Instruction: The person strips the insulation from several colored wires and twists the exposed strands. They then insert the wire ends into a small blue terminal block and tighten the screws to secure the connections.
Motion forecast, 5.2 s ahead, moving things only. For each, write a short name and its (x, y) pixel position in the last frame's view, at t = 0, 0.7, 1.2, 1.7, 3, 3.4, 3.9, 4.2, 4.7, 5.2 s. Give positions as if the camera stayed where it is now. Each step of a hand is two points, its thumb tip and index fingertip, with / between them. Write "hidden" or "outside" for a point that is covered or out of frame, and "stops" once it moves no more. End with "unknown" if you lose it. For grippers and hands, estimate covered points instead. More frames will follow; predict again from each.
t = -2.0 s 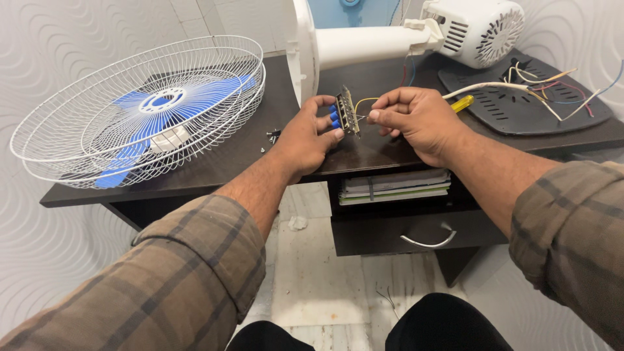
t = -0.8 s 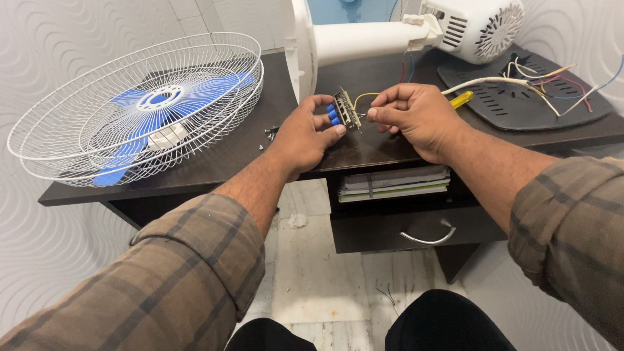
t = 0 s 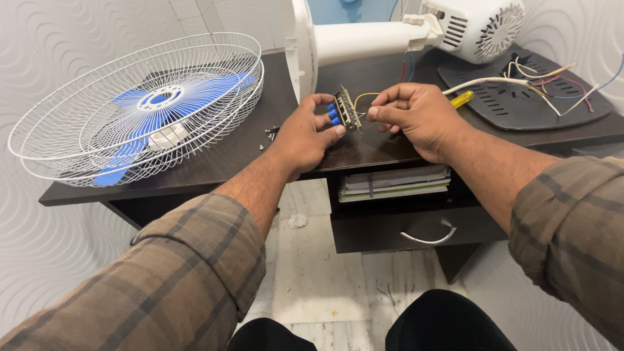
switch block with blue buttons: (344, 110) (345, 111) (349, 115) (347, 113) (346, 112) (347, 113) (347, 113) (347, 118) (349, 123) (349, 125)
left hand: (340, 131)/(332, 103) (342, 132)/(331, 104) (347, 123)/(336, 107) (344, 125)/(333, 105) (338, 132)/(336, 101) (340, 132)/(335, 103) (343, 132)/(334, 106) (345, 133)/(336, 107) (348, 127)/(337, 104) (347, 130)/(347, 122)
right hand: (374, 113)/(374, 107) (374, 114)/(375, 107) (376, 110)/(378, 104) (376, 110)/(377, 104) (374, 113)/(373, 107) (373, 114)/(373, 108) (373, 116)/(373, 110) (370, 119)/(370, 113) (369, 123)/(368, 120) (365, 124)/(364, 121)

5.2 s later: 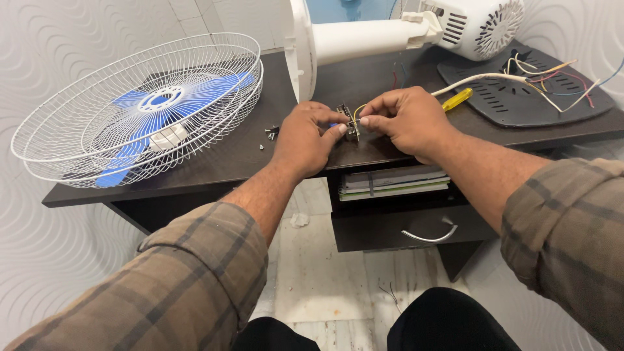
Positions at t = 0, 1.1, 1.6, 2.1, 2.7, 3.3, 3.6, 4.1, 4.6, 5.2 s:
white cable with colored wires: (467, 80) (464, 79) (461, 79) stops
left hand: (345, 128)/(346, 119) (348, 121)/(346, 122) (347, 126)/(347, 126) (348, 125)/(350, 127) (353, 122)/(352, 126) (355, 128)/(352, 133) (352, 127)/(350, 131) (350, 125)/(350, 128) stops

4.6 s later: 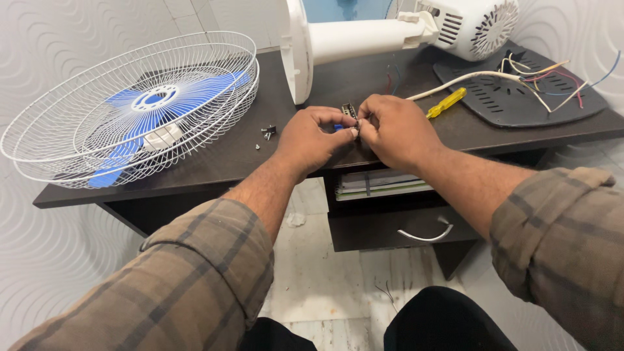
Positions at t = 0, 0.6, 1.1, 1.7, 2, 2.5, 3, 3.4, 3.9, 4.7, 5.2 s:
white cable with colored wires: (453, 80) (456, 78) (456, 79) (469, 70) (463, 71) (467, 72) (466, 75) (464, 76) (470, 80) stops
left hand: (355, 135)/(352, 127) (354, 133)/(353, 127) (349, 137)/(352, 128) (347, 126)/(342, 107) (352, 131)/(346, 106) (353, 130)/(336, 107) (351, 135)/(333, 100) (351, 133)/(338, 100) (352, 133)/(338, 106) (350, 133)/(339, 108) (352, 132)/(337, 114)
right hand: (362, 123)/(367, 119) (365, 122)/(364, 122) (365, 123)/(370, 123) (383, 106)/(384, 104) (380, 116)/(384, 106) (404, 95)/(396, 53) (384, 123)/(369, 112) (377, 128)/(376, 127) (377, 131)/(373, 126) (385, 113)/(374, 107) (373, 110)/(383, 105)

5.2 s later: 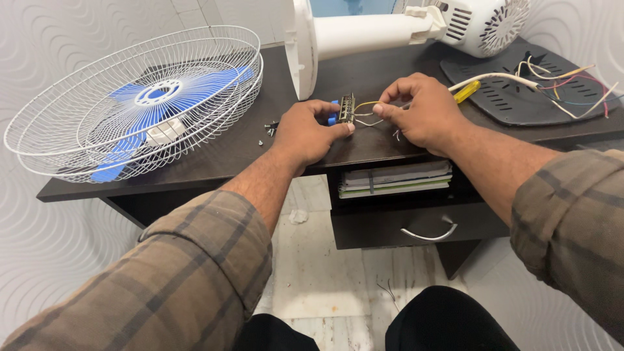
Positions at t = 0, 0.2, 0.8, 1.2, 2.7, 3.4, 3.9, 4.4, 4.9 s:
switch block with blue buttons: (344, 111) (343, 112) (342, 111) (341, 111) (356, 108) stops
white cable with colored wires: (474, 79) (474, 79) (474, 79) (472, 76) (463, 71) (466, 73) (472, 71) (465, 71) (462, 70)
right hand: (374, 110)/(384, 105) (382, 102)/(390, 106) (380, 101)/(384, 101) (385, 97)/(387, 103) (373, 109)/(369, 112) (375, 119)/(372, 120) (401, 83)/(401, 85) (385, 103)/(383, 99) (373, 118)/(375, 113)

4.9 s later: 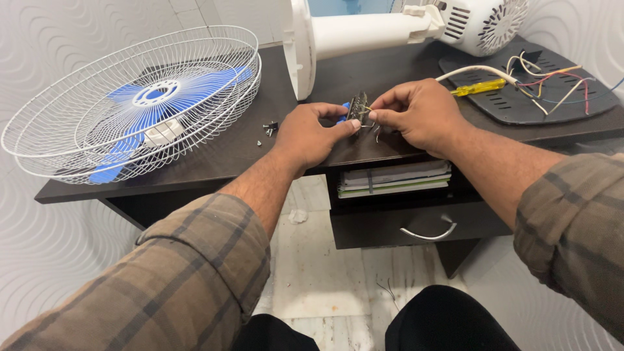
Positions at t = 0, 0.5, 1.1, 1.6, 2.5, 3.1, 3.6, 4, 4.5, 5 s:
left hand: (358, 127)/(345, 117) (360, 129)/(347, 118) (360, 130)/(346, 117) (360, 131)/(346, 118) (350, 114)/(348, 123) (358, 122)/(350, 124) (351, 118)/(346, 127) (338, 98)/(337, 129) (351, 122)/(346, 122) (349, 116)/(346, 122)
right hand: (373, 118)/(375, 113) (373, 118)/(375, 116) (374, 117)/(374, 115) (375, 115)/(377, 113) (368, 127)/(366, 125) stops

